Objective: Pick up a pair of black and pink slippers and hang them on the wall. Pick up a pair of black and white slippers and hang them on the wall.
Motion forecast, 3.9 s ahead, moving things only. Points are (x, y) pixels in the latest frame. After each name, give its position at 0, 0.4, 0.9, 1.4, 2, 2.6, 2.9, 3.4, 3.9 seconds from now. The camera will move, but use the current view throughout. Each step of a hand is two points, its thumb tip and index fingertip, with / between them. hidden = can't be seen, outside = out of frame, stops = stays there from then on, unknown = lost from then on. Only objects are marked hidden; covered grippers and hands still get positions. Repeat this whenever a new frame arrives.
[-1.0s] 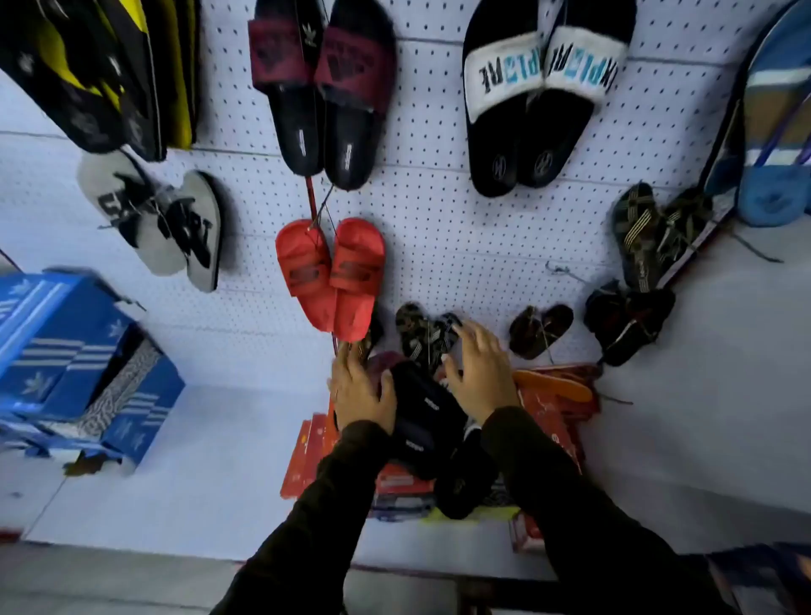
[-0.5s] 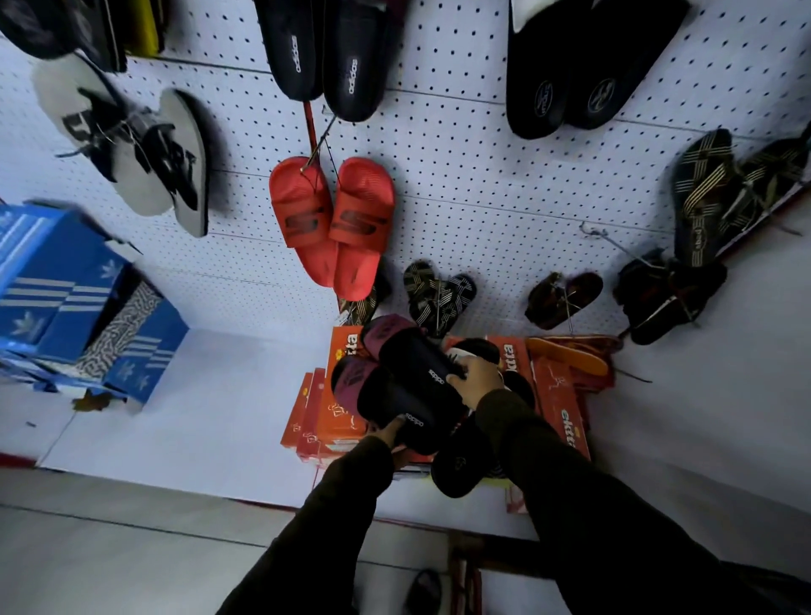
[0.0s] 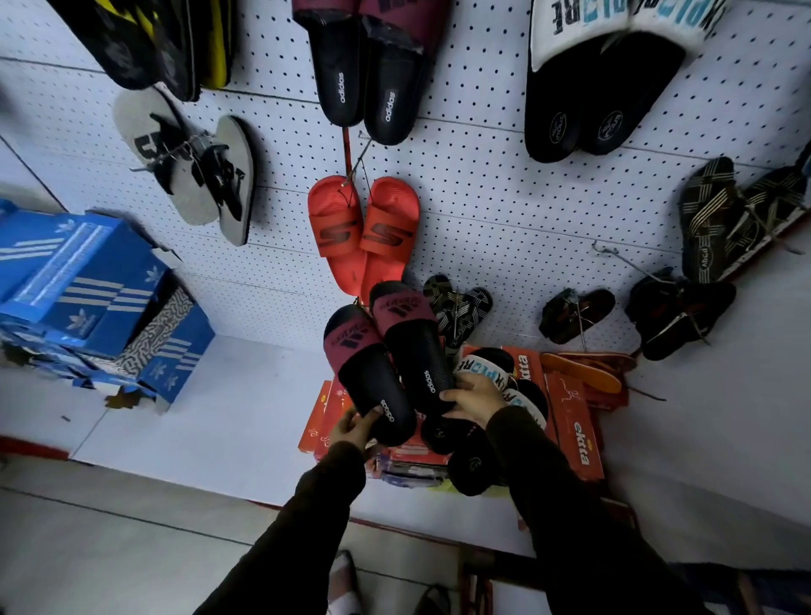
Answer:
pair of black and pink Adidas slippers: (390, 359) (353, 283) (295, 62) outside (388, 128) (351, 42) stops
pair of black and white Explore slippers: (492, 416) (492, 416) (492, 416) (492, 416) (492, 416) (492, 416) (482, 402) (494, 414) (517, 380)
left hand: (381, 407)/(367, 407) (327, 343)/(317, 325) (259, 164)/(249, 146) (269, 44)/(258, 25) (352, 186)/(338, 173) (383, 292)/(377, 287) (421, 364)/(418, 359) (456, 421)/(443, 411) (462, 409)/(459, 402)
right hand: (444, 402)/(442, 386) (398, 354)/(412, 313) (355, 169)/(381, 128) (380, 81)/(408, 57) (409, 209)/(428, 193) (446, 311)/(456, 305) (491, 394)/(497, 393) (496, 476)/(499, 465) (531, 436)/(545, 412)

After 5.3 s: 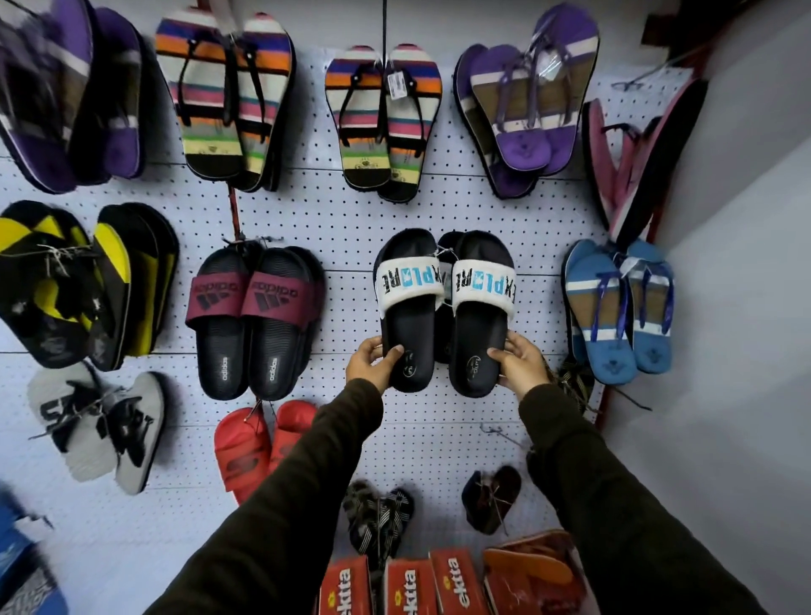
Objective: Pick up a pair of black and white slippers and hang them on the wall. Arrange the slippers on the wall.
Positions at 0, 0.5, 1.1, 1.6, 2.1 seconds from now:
pair of black and white Explore slippers: (445, 311) (441, 306) (431, 301) stops
left hand: (402, 349)/(392, 342) (414, 328)/(395, 293) (420, 321)/(413, 290) (255, 312)/(242, 279) (239, 330)/(227, 297)
right hand: (490, 354)/(494, 334) (482, 324)/(495, 292) (455, 321)/(464, 291) (317, 320)/(325, 283) (271, 342)/(278, 302)

